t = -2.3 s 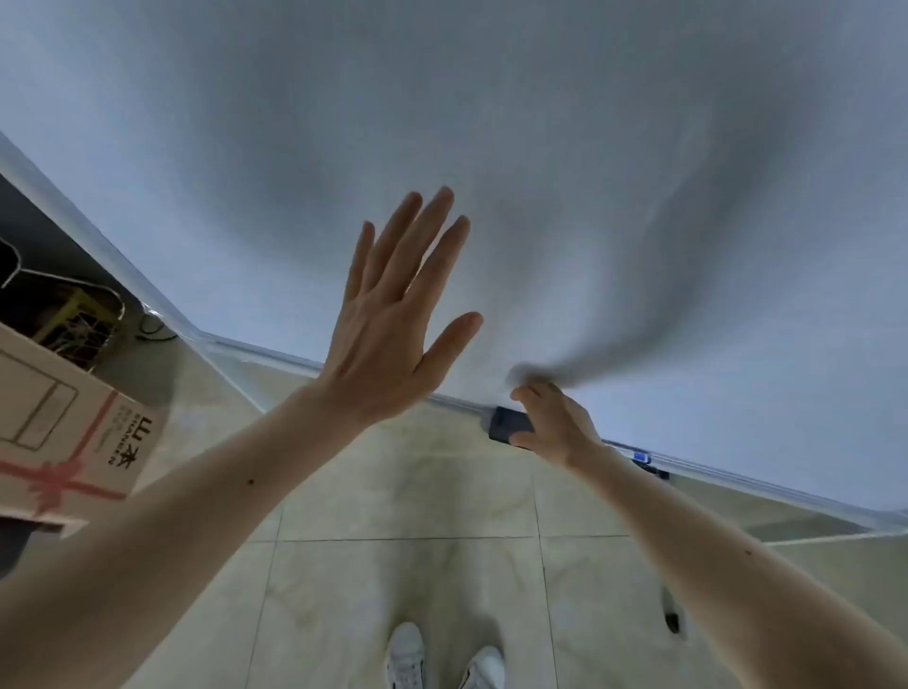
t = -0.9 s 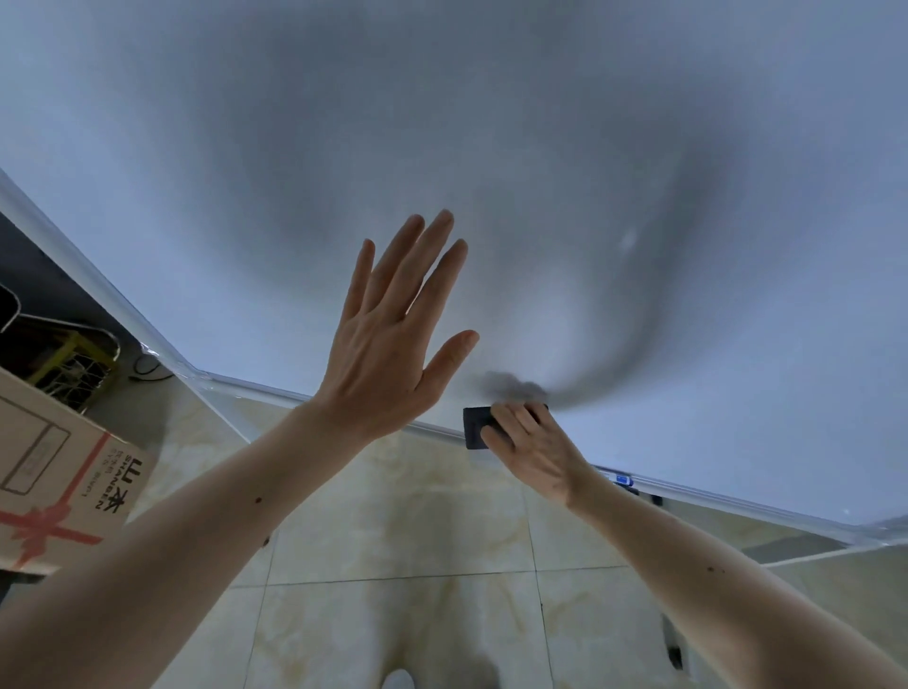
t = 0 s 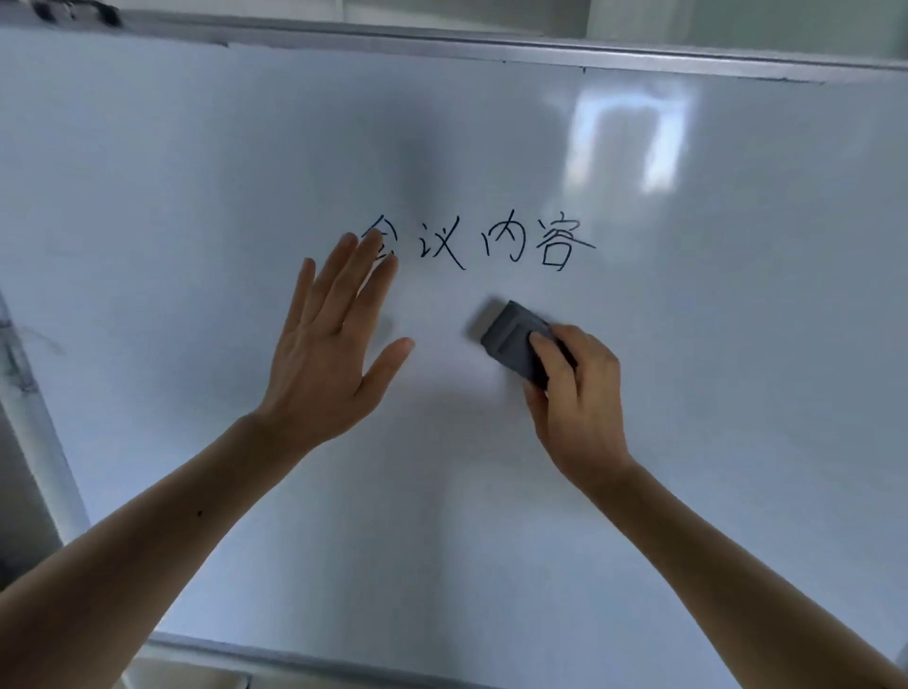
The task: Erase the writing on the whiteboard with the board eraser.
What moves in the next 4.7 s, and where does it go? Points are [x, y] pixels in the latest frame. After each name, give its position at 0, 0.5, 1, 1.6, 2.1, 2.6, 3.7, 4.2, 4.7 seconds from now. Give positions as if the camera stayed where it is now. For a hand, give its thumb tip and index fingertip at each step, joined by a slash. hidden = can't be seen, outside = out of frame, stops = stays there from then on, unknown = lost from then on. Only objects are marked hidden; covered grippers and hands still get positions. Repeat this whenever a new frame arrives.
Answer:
dark gray board eraser: [528, 345] [538, 288] [549, 227] [340, 226] [626, 239] [274, 246] [306, 220] [427, 367] [522, 482]
left hand: [404, 328]/[381, 253] [367, 164]/[341, 57] [360, 107]/[345, 4] [363, 91]/[344, 15] [364, 80]/[348, 28] [363, 76]/[349, 39] [366, 56]/[346, 42] [361, 49]/[344, 34] [415, 290]/[384, 231]

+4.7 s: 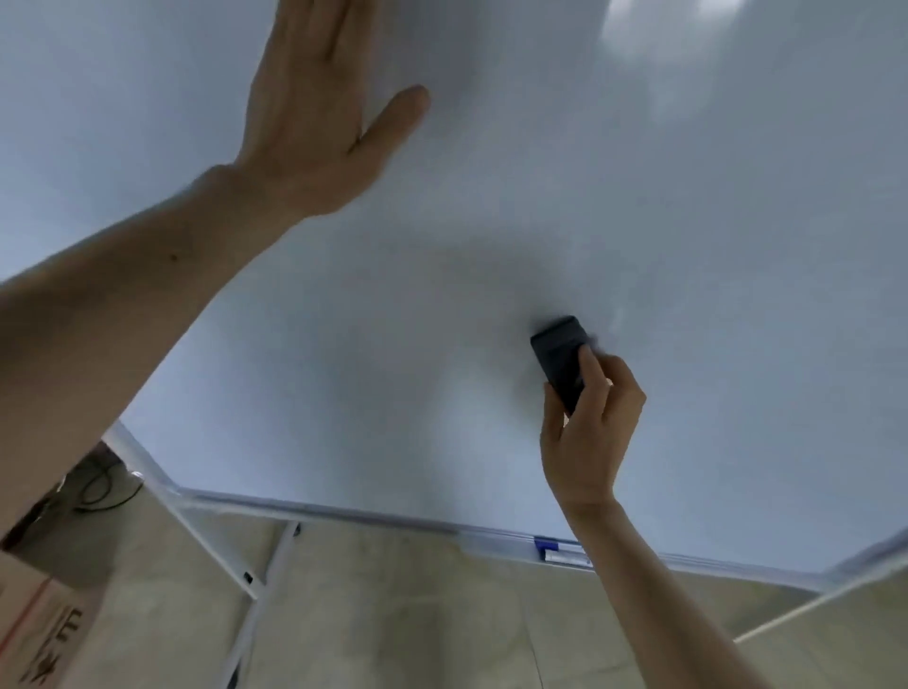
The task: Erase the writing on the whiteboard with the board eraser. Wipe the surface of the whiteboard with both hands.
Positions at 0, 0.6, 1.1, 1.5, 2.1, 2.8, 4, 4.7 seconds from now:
dark gray board eraser: [566, 362] [500, 548] [502, 547] [494, 381] stops
large whiteboard on wheeled stand: [504, 213] [504, 213] [504, 213] [504, 213] [504, 213] [711, 211] [576, 144] [525, 154]
left hand: [421, 78]/outside [474, 459]/[473, 397] [480, 477]/[486, 423] [473, 435]/[485, 374] [687, 322]/[747, 215] [847, 396]/outside [715, 234]/[775, 147] [648, 206]/[693, 128]
right hand: [561, 370]/[585, 345] [523, 576]/[506, 545] [526, 572]/[512, 551] [548, 521]/[545, 497] outside outside [750, 255]/[783, 165] [684, 215]/[703, 139]

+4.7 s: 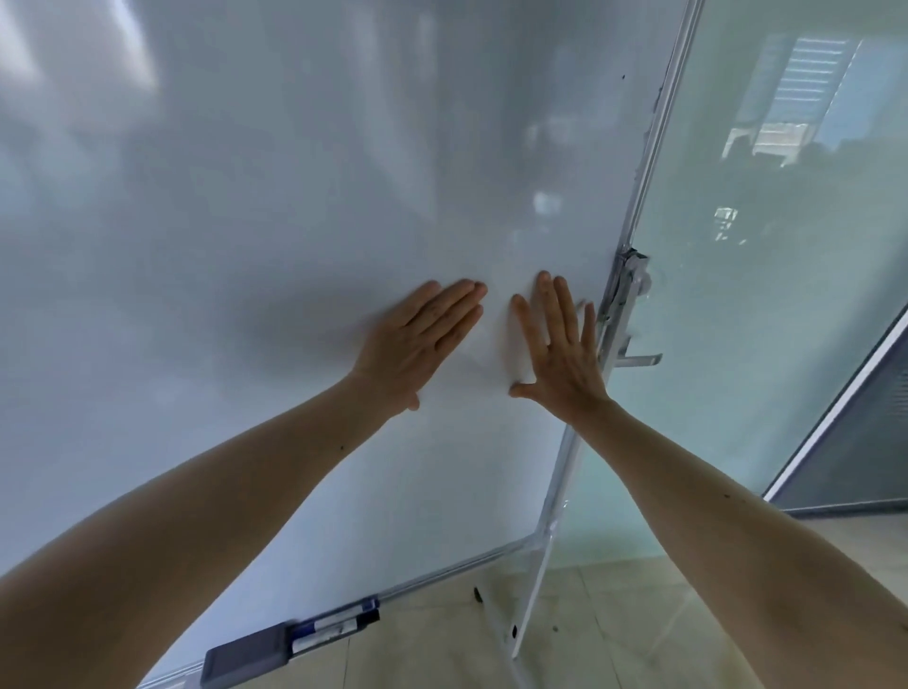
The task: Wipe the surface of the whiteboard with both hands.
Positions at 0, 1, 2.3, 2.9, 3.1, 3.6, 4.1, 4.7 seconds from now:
large whiteboard on wheeled stand: [227, 305] [189, 299] [91, 276] [118, 258] [129, 249] [166, 235] [184, 231] [193, 237]
left hand: [423, 402]/[470, 290] [386, 379]/[419, 272] outside outside outside outside outside outside
right hand: [512, 405]/[522, 295] [457, 377]/[463, 273] outside outside outside outside outside outside

